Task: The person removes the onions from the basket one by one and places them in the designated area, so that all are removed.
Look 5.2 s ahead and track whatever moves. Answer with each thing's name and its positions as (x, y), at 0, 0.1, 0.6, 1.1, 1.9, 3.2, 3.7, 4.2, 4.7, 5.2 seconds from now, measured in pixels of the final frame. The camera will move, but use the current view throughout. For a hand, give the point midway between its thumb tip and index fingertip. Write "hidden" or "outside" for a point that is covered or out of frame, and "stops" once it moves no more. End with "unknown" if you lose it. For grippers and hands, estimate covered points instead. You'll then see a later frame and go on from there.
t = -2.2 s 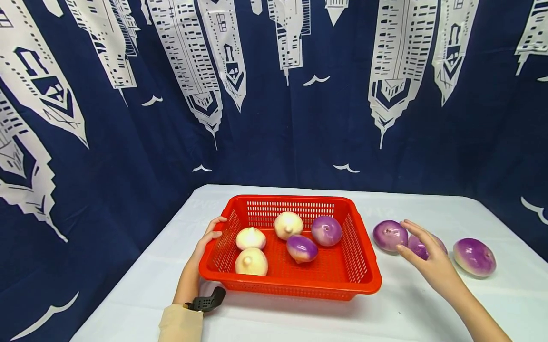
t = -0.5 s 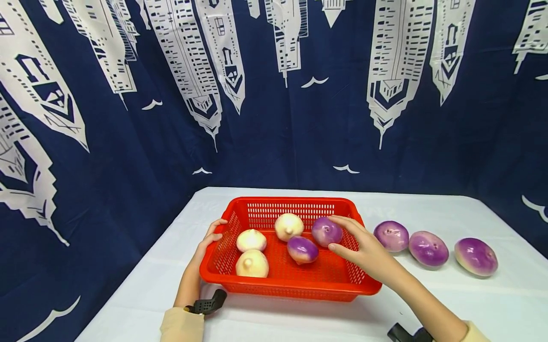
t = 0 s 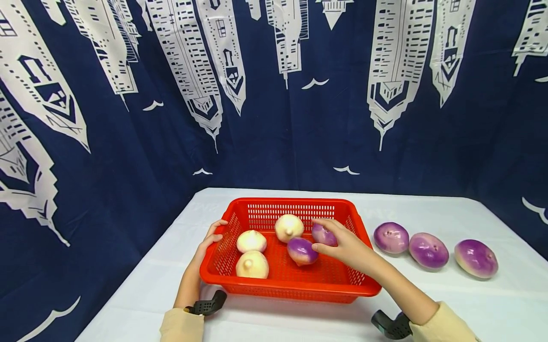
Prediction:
purple onion: (302, 251) (302, 251) (302, 251) (302, 251) (302, 250) (297, 263) (299, 263) (301, 251) (306, 245) (320, 235)
right hand: (319, 234) (316, 234) (308, 240) (304, 245) (303, 249) (296, 263) (298, 264) (298, 252) (305, 247) (318, 237)

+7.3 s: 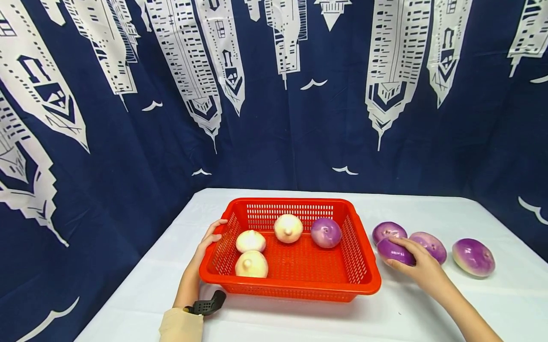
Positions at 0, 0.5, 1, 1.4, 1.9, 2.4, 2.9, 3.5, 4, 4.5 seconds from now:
purple onion: (397, 252) (399, 258) (398, 258) (393, 259) (393, 266) (397, 273) stops
right hand: (395, 251) (398, 255) (397, 256) (398, 252) (402, 240) (395, 223) (362, 215) (341, 216) (329, 218) (324, 224)

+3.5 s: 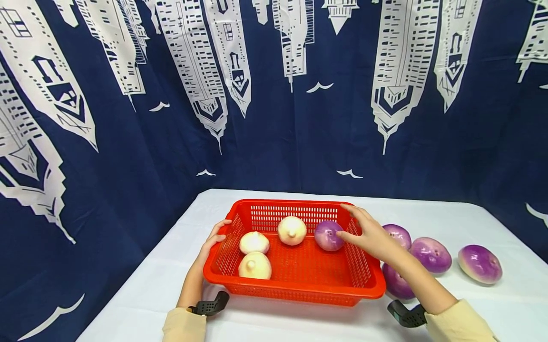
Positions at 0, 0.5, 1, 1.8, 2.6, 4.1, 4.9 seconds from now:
right hand: (346, 219) (333, 221) (328, 227) (329, 236) (327, 249) (320, 231) (325, 224)

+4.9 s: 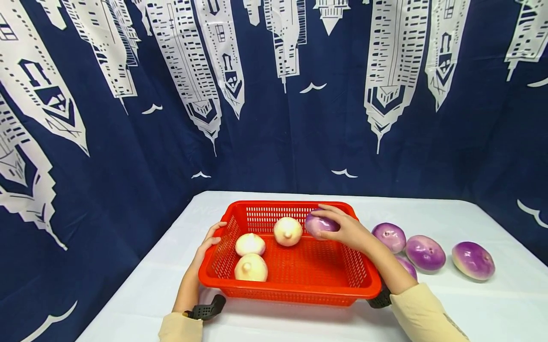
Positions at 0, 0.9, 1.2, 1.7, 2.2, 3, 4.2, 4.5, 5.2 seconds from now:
purple onion: (322, 225) (336, 223) (341, 226) (353, 234) (373, 239) (411, 254) (434, 276) (434, 279) (442, 289)
right hand: (320, 224) (335, 222) (339, 227) (352, 233) (371, 238) (409, 249) (435, 265) stops

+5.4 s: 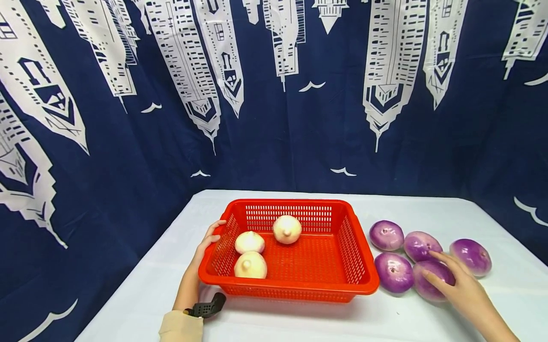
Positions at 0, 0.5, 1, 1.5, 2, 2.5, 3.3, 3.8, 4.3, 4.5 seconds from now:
right hand: (436, 261) (436, 255) (424, 250) (389, 236) (355, 225) (317, 225) (267, 237) (249, 248) (249, 263) (249, 266)

